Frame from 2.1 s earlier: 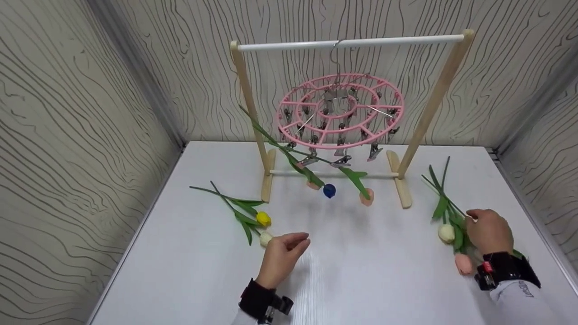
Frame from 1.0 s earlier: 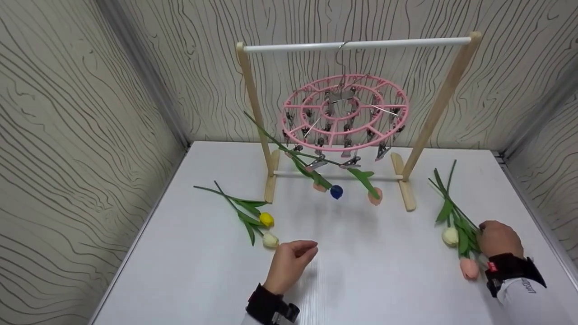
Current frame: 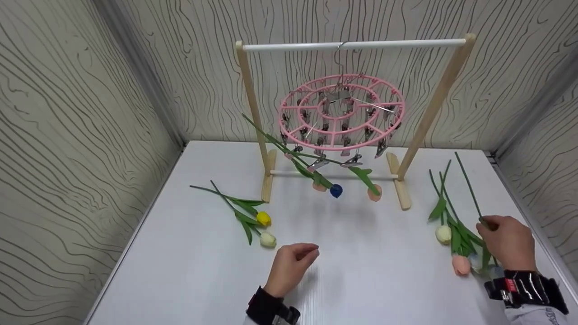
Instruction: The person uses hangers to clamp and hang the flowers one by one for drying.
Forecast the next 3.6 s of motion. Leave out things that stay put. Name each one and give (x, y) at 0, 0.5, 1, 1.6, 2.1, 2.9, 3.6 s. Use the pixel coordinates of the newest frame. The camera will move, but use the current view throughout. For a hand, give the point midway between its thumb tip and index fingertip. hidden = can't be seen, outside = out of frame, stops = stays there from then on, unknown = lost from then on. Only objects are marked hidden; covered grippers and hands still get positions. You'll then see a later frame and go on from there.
light blue tulip: (482, 222) (465, 220) (415, 237) (363, 258) (360, 262) (356, 252) (347, 222)
left hand: (326, 258) (337, 256) (358, 255) (366, 251) (369, 259) (367, 251) (358, 222)
right hand: (485, 231) (469, 226) (417, 242) (366, 265) (361, 271) (399, 151) (385, 158)

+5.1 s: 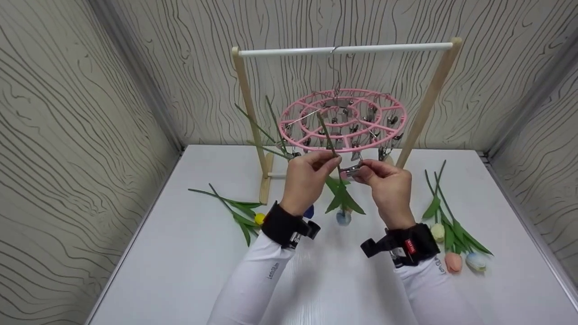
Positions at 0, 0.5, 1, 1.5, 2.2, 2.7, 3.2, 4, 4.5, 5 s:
light blue tulip: (340, 174) (347, 173) (344, 171) (336, 164) (335, 164) (336, 171) (341, 161) stops
left hand: (346, 167) (348, 164) (344, 162) (338, 165) (336, 170) (331, 177) (285, 220) (234, 223) (237, 224) (243, 218)
right hand: (367, 172) (365, 173) (363, 177) (381, 201) (388, 223) (390, 226) (396, 240) (406, 260) (412, 264) (409, 267)

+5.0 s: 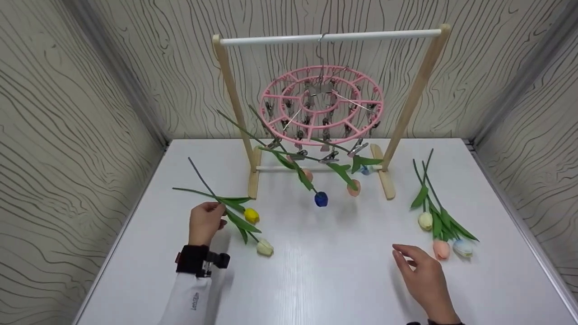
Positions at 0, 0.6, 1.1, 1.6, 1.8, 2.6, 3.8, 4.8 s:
white tulip: (228, 211) (252, 207) (289, 216) (327, 227) (333, 228) (328, 221) (319, 215) (305, 205)
left hand: (232, 214) (256, 212) (296, 225) (334, 234) (339, 233) (340, 225) (333, 220) (314, 200)
right hand: (400, 256) (393, 256) (373, 253) (340, 251) (341, 249) (389, 168) (388, 138) (351, 163)

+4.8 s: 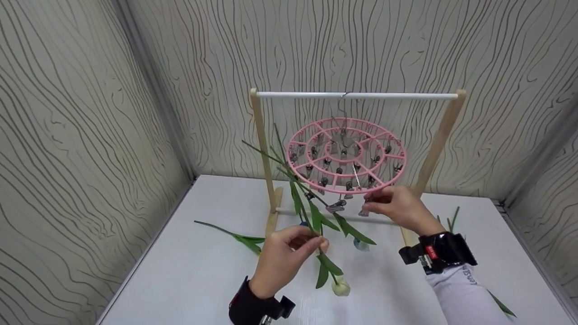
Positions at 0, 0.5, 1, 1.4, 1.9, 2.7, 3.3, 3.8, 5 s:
white tulip: (321, 246) (312, 227) (299, 216) (301, 206) (307, 204) (314, 205) (314, 203) (314, 201) (306, 202)
left hand: (330, 246) (318, 229) (307, 219) (317, 214) (321, 212) (327, 210) (328, 207) (328, 206) (311, 212)
right hand: (369, 212) (346, 226) (335, 217) (341, 210) (341, 210) (343, 212) (345, 211) (355, 221) (420, 295)

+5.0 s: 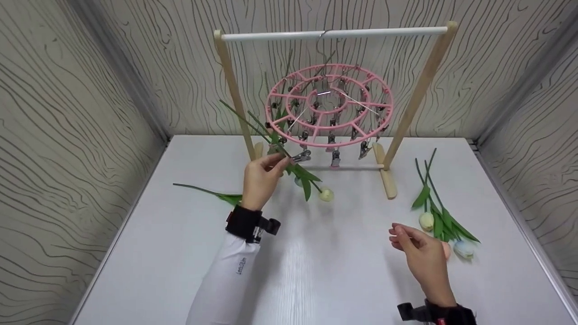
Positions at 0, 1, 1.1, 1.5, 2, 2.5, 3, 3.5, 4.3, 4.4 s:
white tulip: (424, 190) (424, 190) (424, 190) (421, 189) (427, 185) (419, 194) (353, 234) (332, 231) (327, 225) (326, 225)
left hand: (294, 167) (310, 254) (313, 257) (313, 262) (315, 262) (328, 254) (351, 232) (348, 230) stops
right hand: (400, 233) (441, 207) (440, 206) (432, 214) (438, 209) (423, 233) (370, 276) (373, 259) (378, 145) (378, 146)

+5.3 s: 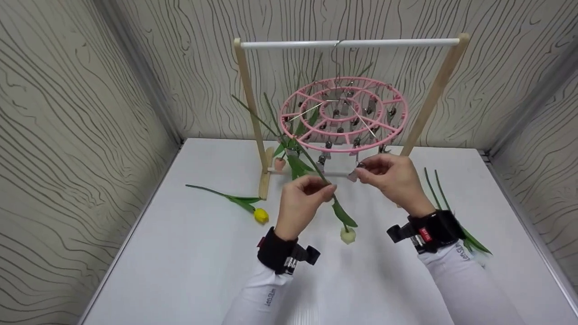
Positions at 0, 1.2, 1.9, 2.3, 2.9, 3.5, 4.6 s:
white tulip: (331, 190) (336, 176) (334, 174) (322, 170) (321, 170) (324, 173) (341, 172)
left hand: (341, 195) (341, 175) (340, 173) (332, 172) (327, 172) (324, 176) (316, 235)
right hand: (365, 177) (365, 176) (360, 182) (376, 202) (385, 237) (399, 244) (452, 240)

